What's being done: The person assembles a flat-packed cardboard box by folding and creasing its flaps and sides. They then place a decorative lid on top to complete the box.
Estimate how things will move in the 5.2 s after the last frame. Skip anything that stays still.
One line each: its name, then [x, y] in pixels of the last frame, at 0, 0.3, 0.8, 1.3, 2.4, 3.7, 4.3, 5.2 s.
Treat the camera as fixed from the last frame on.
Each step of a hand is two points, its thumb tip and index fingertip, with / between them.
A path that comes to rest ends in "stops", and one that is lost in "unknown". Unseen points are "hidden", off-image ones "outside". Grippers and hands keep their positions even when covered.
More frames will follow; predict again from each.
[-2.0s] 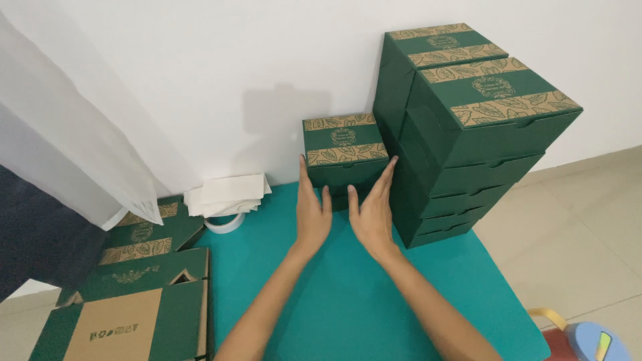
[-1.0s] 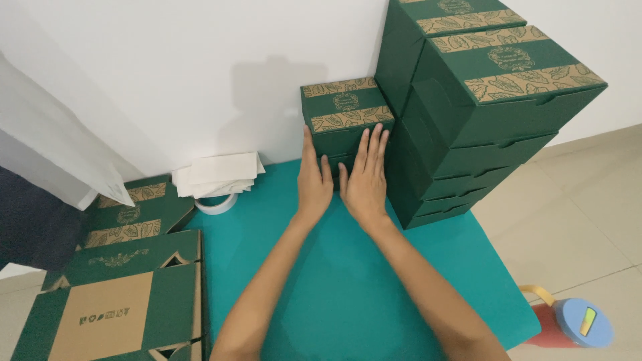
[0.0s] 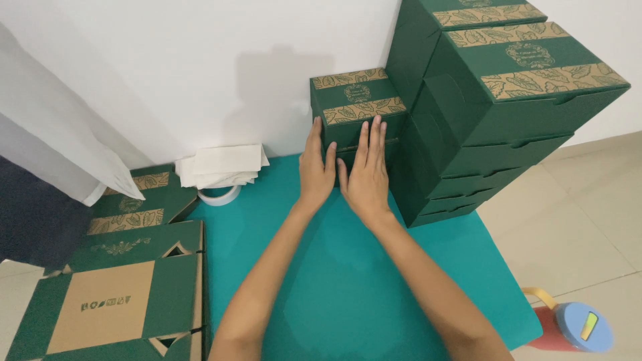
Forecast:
green and brown foldable cardboard box blank: [120, 269] [120, 269] [120, 269] [120, 269] [120, 269] [120, 269] [121, 277] [111, 278]
left hand: [332, 143]/[319, 117] [332, 145]/[320, 117] [330, 143]/[319, 117] [309, 145]/[308, 140] outside/[167, 350] outside outside/[141, 340] outside/[72, 352]
right hand: [342, 158]/[364, 125] [342, 157]/[364, 124] [340, 158]/[364, 125] [330, 175]/[346, 139] [345, 330]/[337, 323] [333, 347]/[328, 332] stops

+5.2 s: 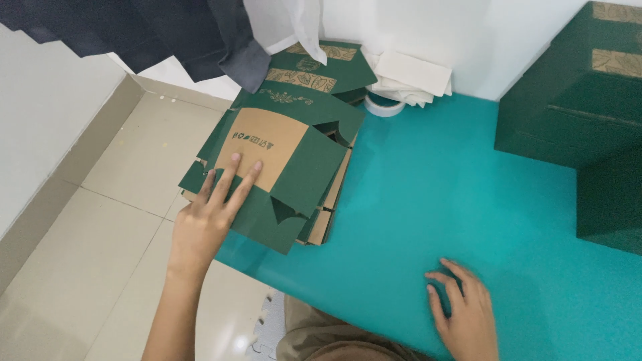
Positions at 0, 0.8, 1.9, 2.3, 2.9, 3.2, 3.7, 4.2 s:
green and brown foldable cardboard box blank: [276, 130] [411, 225] [427, 225] [434, 233] [430, 226] stops
left hand: [208, 190]/[256, 168] [384, 296]/[373, 277] [389, 332]/[402, 278] [380, 324]/[403, 305] [386, 284]/[389, 276] [385, 288]/[388, 265] [375, 295]/[404, 277] [403, 342]/[417, 303]
right hand: [429, 290]/[430, 275] [503, 287]/[516, 251] [423, 349]/[430, 292] [455, 358]/[436, 318] [465, 308]/[452, 292] [454, 305]/[453, 282] [439, 341]/[459, 294] [416, 346]/[420, 308]

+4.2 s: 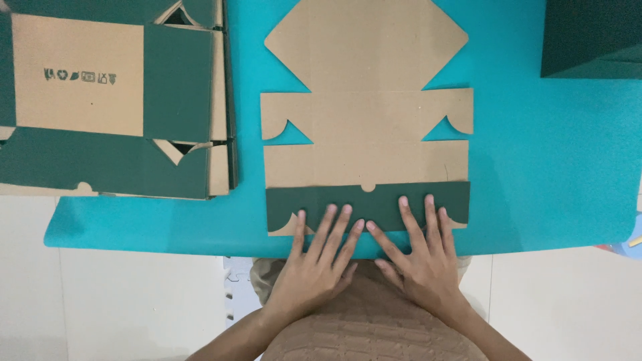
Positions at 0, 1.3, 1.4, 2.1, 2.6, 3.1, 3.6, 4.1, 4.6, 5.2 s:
green and brown foldable cardboard box blank: [367, 118] [365, 117] [365, 116] [369, 155] [371, 112] stops
left hand: [358, 261]/[364, 221] [327, 254]/[331, 225] [330, 250]/[330, 223] [318, 265]/[339, 235] [286, 124]/[318, 121] [304, 127]/[326, 91] [354, 156]/[344, 98] [351, 161]/[358, 92] [351, 155]/[341, 90] [337, 212]/[340, 163]
right hand: [372, 261]/[368, 224] [419, 237]/[409, 227] [413, 233]/[411, 230] [412, 276]/[401, 235] [433, 114]/[423, 101] [408, 104]/[401, 89] [380, 148]/[389, 91] [370, 142]/[372, 92] [375, 145]/[394, 89] [367, 219]/[370, 165]

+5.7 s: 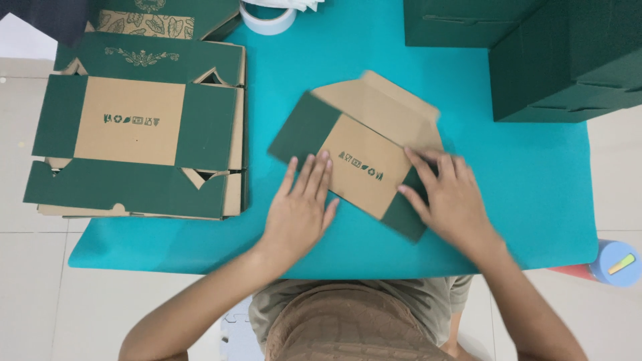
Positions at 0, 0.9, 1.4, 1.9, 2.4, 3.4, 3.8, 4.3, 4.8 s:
green and brown foldable cardboard box blank: [363, 150] [362, 167] [357, 165] [356, 164] [354, 165] [355, 165] [355, 165] [357, 165] [366, 158]
left hand: [341, 203]/[329, 163] [380, 192]/[375, 135] [378, 192]/[373, 135] [378, 192]/[374, 136] [377, 192]/[373, 136] [378, 191]/[373, 135] [381, 189]/[374, 132] [335, 153]/[305, 81] [346, 138]/[342, 107]
right hand: [400, 190]/[406, 152] [457, 160]/[451, 139] [413, 172]/[407, 134] [412, 167]/[403, 132] [406, 188]/[403, 149] [407, 214]/[407, 182] [407, 221]/[412, 189] [406, 180]/[425, 174] [426, 176]/[449, 149]

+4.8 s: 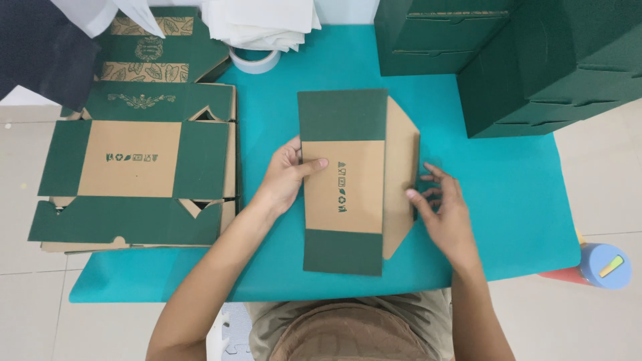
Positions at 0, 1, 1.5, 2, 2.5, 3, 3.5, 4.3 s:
green and brown foldable cardboard box blank: [353, 180] [357, 197] [346, 212] [346, 214] [348, 189] [344, 182] stops
left hand: [332, 163]/[327, 136] [317, 249]/[335, 221] [343, 308]/[339, 213] [304, 283]/[326, 210] [309, 183]/[288, 161] [307, 185]/[314, 167] [338, 228]/[335, 184] [349, 229]/[341, 189]
right hand: [410, 193]/[429, 167] [363, 251]/[363, 243] [354, 265]/[354, 264] [414, 257]/[378, 210] [393, 184]/[405, 181] [384, 178]/[413, 131] [357, 216]/[352, 186] [357, 220]/[350, 191]

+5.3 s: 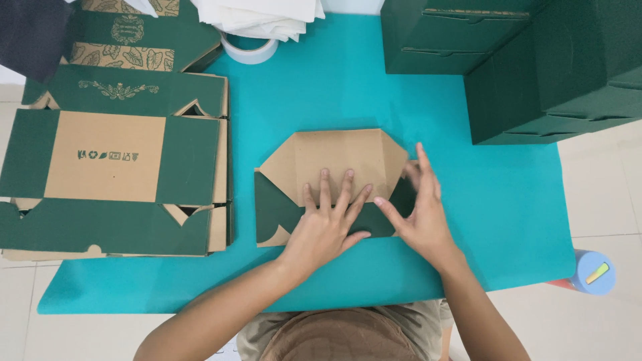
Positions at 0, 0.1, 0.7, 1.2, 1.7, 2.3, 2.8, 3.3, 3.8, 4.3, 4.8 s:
left hand: [369, 238]/[369, 187] [368, 237]/[369, 187] [369, 235]/[361, 183] [368, 236]/[362, 184] [366, 236]/[358, 183] [323, 201]/[298, 168] [301, 189]/[289, 142] [343, 198]/[310, 159] [339, 245]/[306, 178] [330, 253]/[310, 194] [323, 252]/[334, 232]
right hand: [381, 201]/[423, 150] [369, 209]/[408, 151] [374, 192]/[371, 162] [360, 201]/[368, 158] [364, 219]/[369, 177] [368, 236]/[375, 194] [361, 236]/[375, 192] [362, 235]/[374, 192] [362, 237]/[375, 192] [362, 232]/[374, 194] [376, 136]/[376, 109]

